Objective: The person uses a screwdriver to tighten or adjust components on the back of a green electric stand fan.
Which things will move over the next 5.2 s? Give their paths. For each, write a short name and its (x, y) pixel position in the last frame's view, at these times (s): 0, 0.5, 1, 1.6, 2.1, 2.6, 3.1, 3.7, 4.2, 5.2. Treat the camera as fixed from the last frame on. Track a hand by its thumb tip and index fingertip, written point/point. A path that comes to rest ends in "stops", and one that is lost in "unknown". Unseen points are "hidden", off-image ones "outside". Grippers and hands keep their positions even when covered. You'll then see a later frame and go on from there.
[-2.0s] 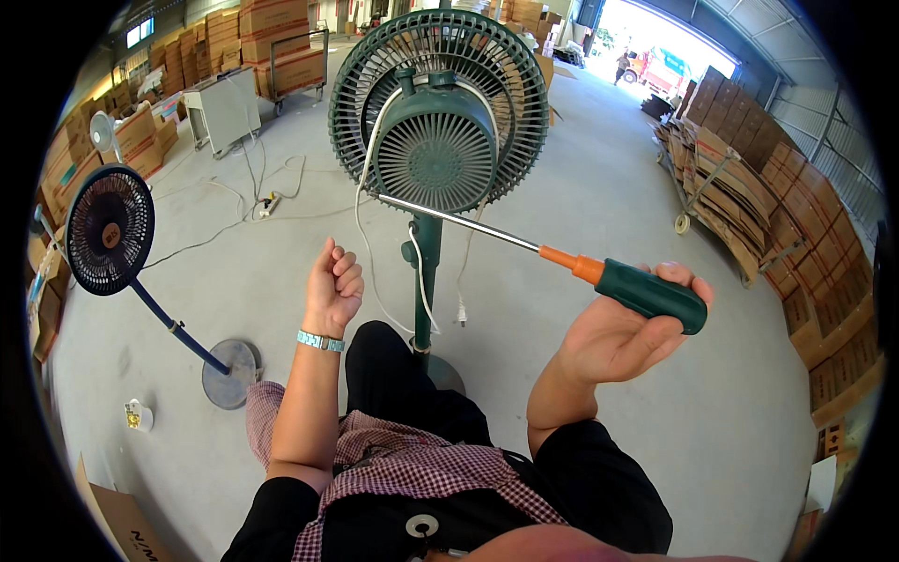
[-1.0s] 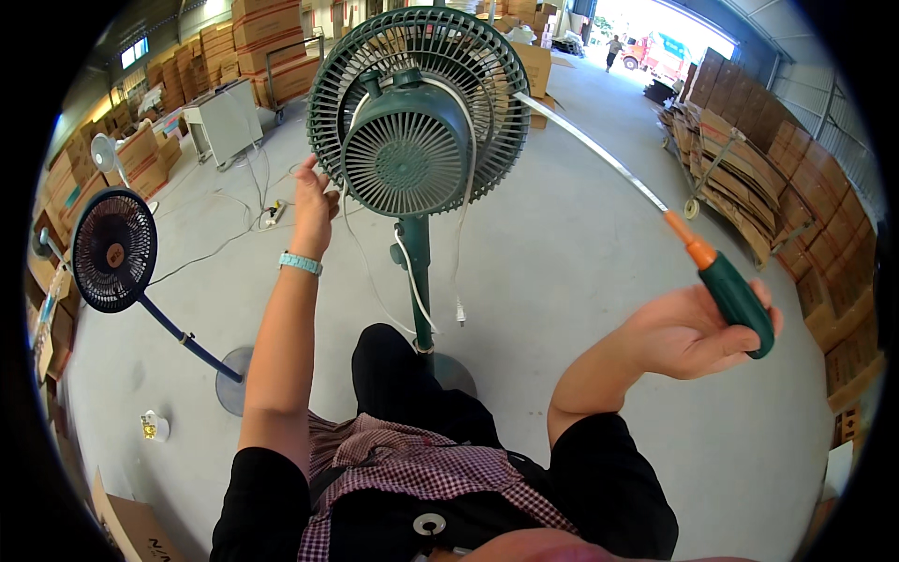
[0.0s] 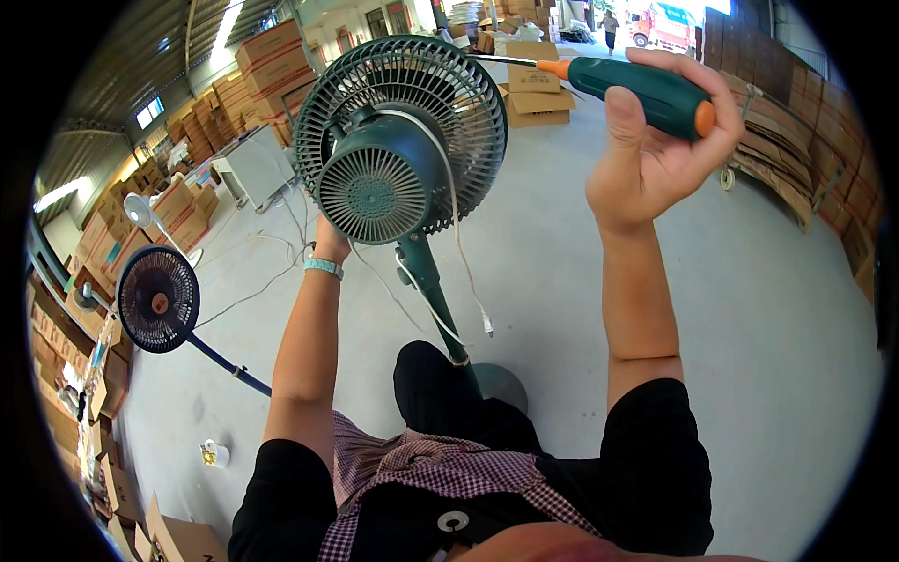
green and orange screwdriver: (597, 77) (520, 48) (458, 42) (452, 75) (484, 42) (458, 95) (469, 87) (483, 75) (555, 55) (513, 71)
left hand: (331, 189)/(349, 181) (339, 189)/(350, 183) (332, 189)/(349, 187) (310, 190)/(345, 183) (330, 188)/(339, 183) (329, 193)/(335, 187) (326, 192)/(338, 190) (316, 194)/(334, 189) (329, 194)/(336, 190) (327, 199)/(338, 195)
right hand: (605, 87)/(686, 68) (521, 46)/(544, 2) (428, 24)/outside (434, 60)/(439, 8) (482, 11)/outside (486, 66)/(436, 35) (436, 68)/(449, 17) (522, 74)/(490, 19) (589, 45)/outside (510, 54)/outside

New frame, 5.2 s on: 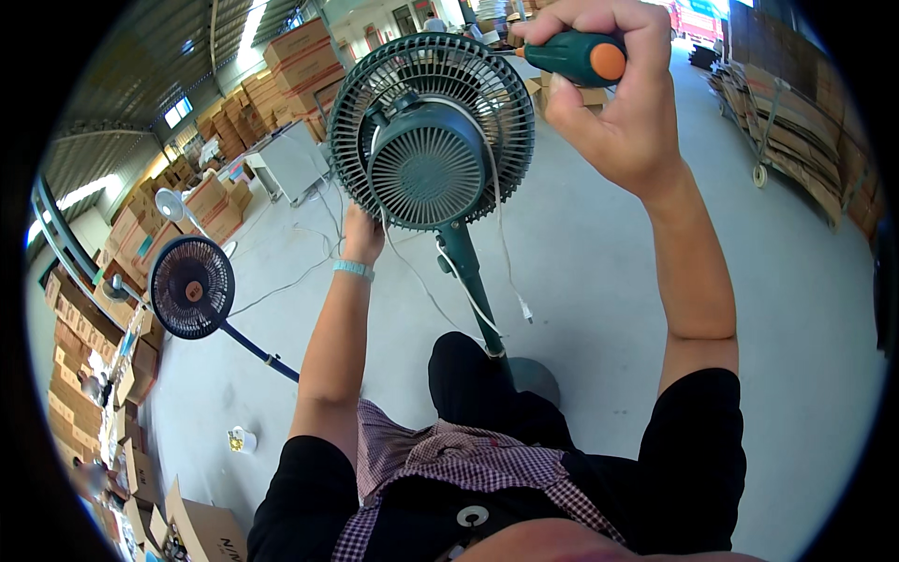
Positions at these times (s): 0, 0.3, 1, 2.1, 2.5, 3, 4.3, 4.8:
green and orange screwdriver: (558, 55) (537, 59) (517, 67) (537, 66) (559, 65) (560, 63) (537, 58) (543, 64)
green stand fan: (428, 162) (440, 161) (452, 157) (440, 162) stops
left hand: (367, 188)/(378, 184) (375, 185)/(384, 182) (354, 184)/(390, 186) (347, 197)/(379, 200) (348, 198)/(379, 199) (352, 197)/(379, 198) (353, 225)/(364, 225) (360, 382)/(370, 386)
right hand: (553, 39)/outside (545, 74)/(557, 30) (549, 80)/(529, 55) (566, 68)/(580, 44) (585, 73)/(595, 42) (586, 65)/(595, 35) (563, 51)/(568, 7) (572, 74)/(574, 20)

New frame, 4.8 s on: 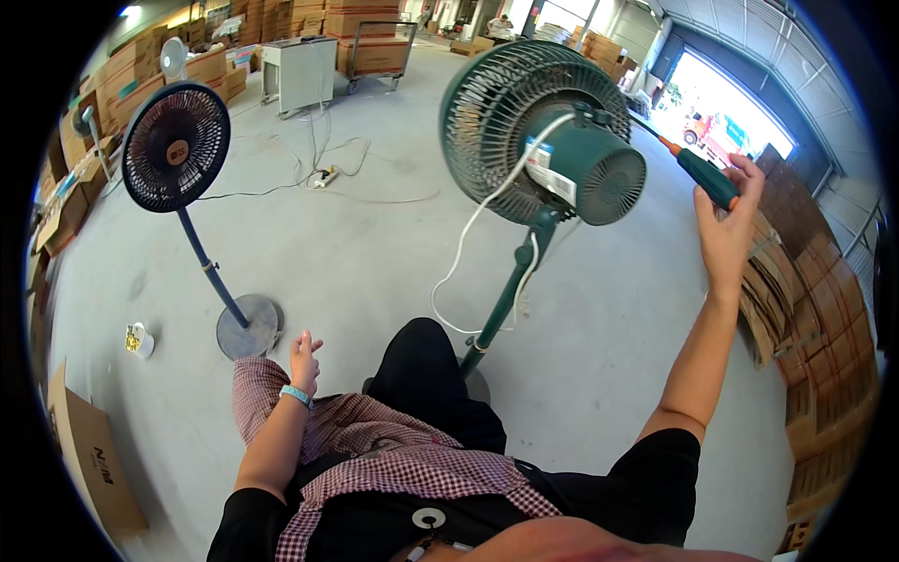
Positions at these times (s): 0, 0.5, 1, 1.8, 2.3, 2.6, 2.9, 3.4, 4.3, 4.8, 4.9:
green and orange screwdriver: (691, 162) (698, 166) (697, 165) (695, 163) (697, 166) (707, 176) (712, 183) (720, 193) (706, 160) stops
left hand: (305, 330)/(310, 338) (279, 339)/(288, 346) (297, 332)/(304, 338) (292, 331)/(300, 340) (290, 334)/(296, 342) (290, 334)/(296, 342) (290, 333)/(297, 339) (291, 336)/(295, 343) (294, 338)/(297, 344) (294, 339)/(297, 344) (299, 329)/(301, 333)
right hand: (704, 181)/(732, 155) (719, 181)/(735, 168) (711, 178)/(732, 162) (708, 183)/(730, 165) (706, 183)/(728, 172) (714, 193)/(735, 184) (718, 201)/(740, 191) (727, 212)/(747, 205) (711, 168)/(738, 171) (711, 164)/(731, 154) (710, 169)/(730, 156)

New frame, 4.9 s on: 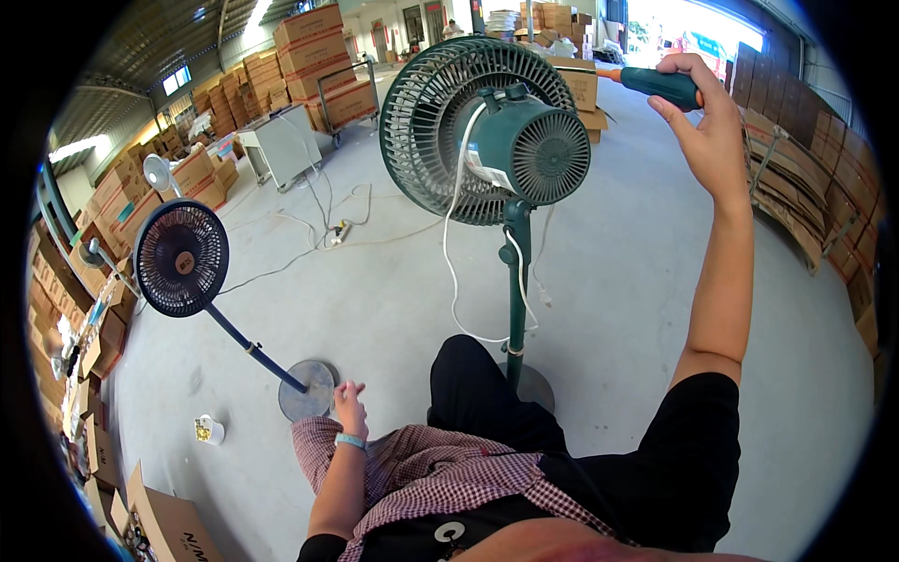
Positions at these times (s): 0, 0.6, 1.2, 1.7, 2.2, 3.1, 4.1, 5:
green and orange screwdriver: (636, 79) (647, 82) (643, 70) (639, 83) (624, 85) (619, 88) (632, 84) (644, 62)
left hand: (347, 380)/(351, 383) (393, 167)/(383, 154) (382, 161)/(393, 161) (379, 158)/(396, 154) (372, 167)/(386, 163) (371, 162)/(387, 155) (371, 163)/(388, 154) (388, 165)/(392, 153)
right hand: (650, 88)/(664, 65) (666, 90)/(676, 77) (658, 69)/(676, 61) (668, 98)/(664, 78) (646, 97)/(653, 76) (637, 109)/(634, 92) (653, 88)/(660, 68) (712, 82)/(730, 56)

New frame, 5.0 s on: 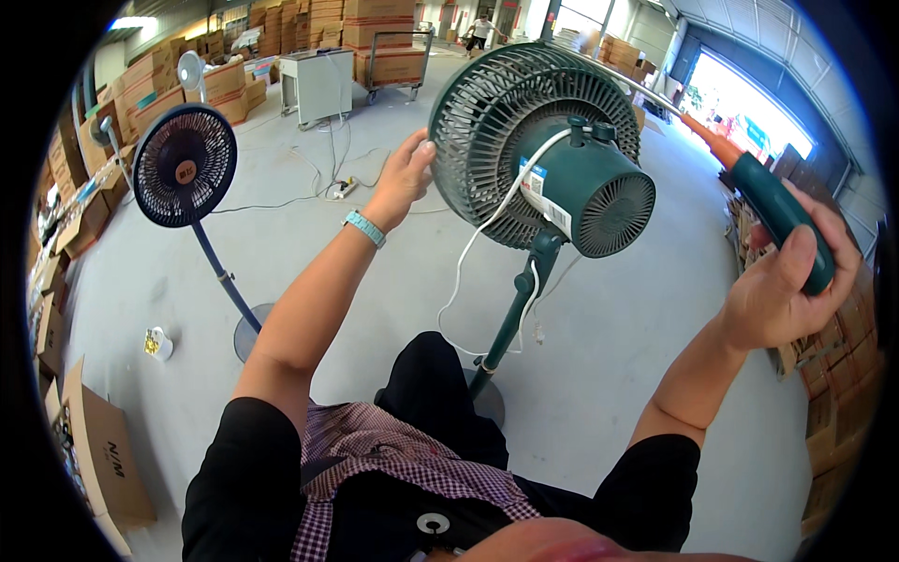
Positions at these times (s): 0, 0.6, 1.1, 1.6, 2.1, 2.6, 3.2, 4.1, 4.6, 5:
green and orange screwdriver: (749, 174) (608, 201) (524, 178) (508, 175) (513, 171) (505, 175) (489, 164) (494, 183) (510, 192) (512, 181)
green stand fan: (565, 180) (563, 180) (553, 171) (550, 174) (548, 177) (538, 152) stops
left hand: (432, 145)/(439, 135) (433, 141)/(436, 137) (442, 142)/(440, 135) (442, 141)/(441, 134) (442, 142)/(442, 137) (482, 154)/(515, 125) (488, 151)/(509, 128) (480, 158)/(487, 147) (465, 198)/(445, 185) (456, 205)/(440, 195)
right hand: (799, 226)/(819, 208) (640, 255)/(705, 230) (534, 218)/(582, 188) (534, 232)/(570, 193) (559, 253)/(575, 238) (491, 222)/(527, 199) (491, 224)/(535, 194) (490, 219)/(536, 185) (506, 223)/(564, 212) (507, 208)/(571, 199)

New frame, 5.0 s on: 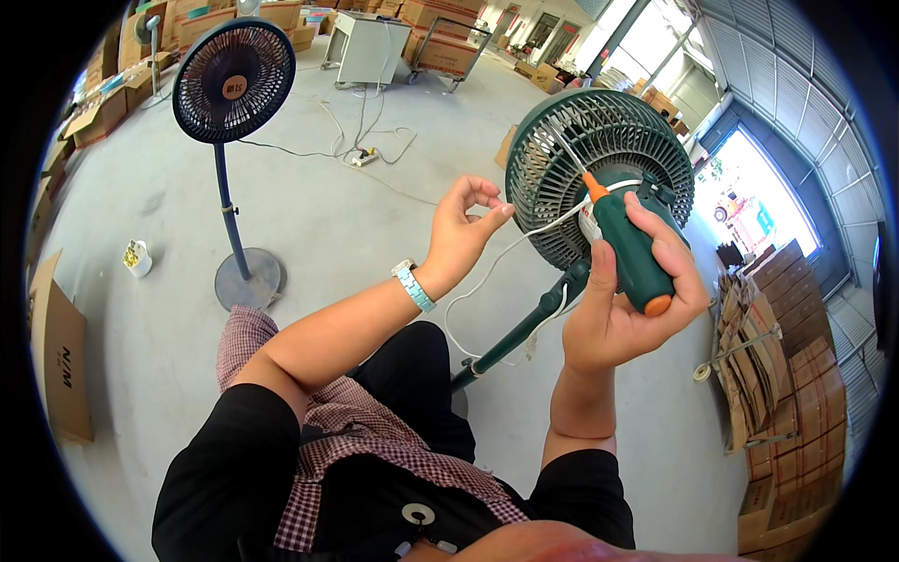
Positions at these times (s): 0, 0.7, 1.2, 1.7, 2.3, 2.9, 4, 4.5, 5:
green and orange screwdriver: (612, 214) (709, 378) (577, 370) (480, 350) (477, 344) (498, 354) (502, 343) (495, 348) (479, 350)
green stand fan: (610, 194) (610, 194) (610, 194) (589, 223) (569, 229) (616, 243) (596, 224) (563, 279) (474, 227)
left hand: (508, 210)/(495, 196) (476, 203)/(464, 197) (500, 314)/(498, 283) (513, 305)/(508, 276) (503, 309)/(512, 291) (521, 321)/(514, 306) (529, 318)/(514, 298) (522, 326)/(508, 302) (520, 311)/(513, 296)
right hand: (598, 235)/(658, 246) (734, 443)/(745, 405) (563, 356)/(583, 353) (470, 342)/(488, 335) (463, 340)/(482, 335) (480, 346)/(497, 343) (480, 345)/(488, 337) (473, 348)/(483, 335) (462, 348)/(477, 330)

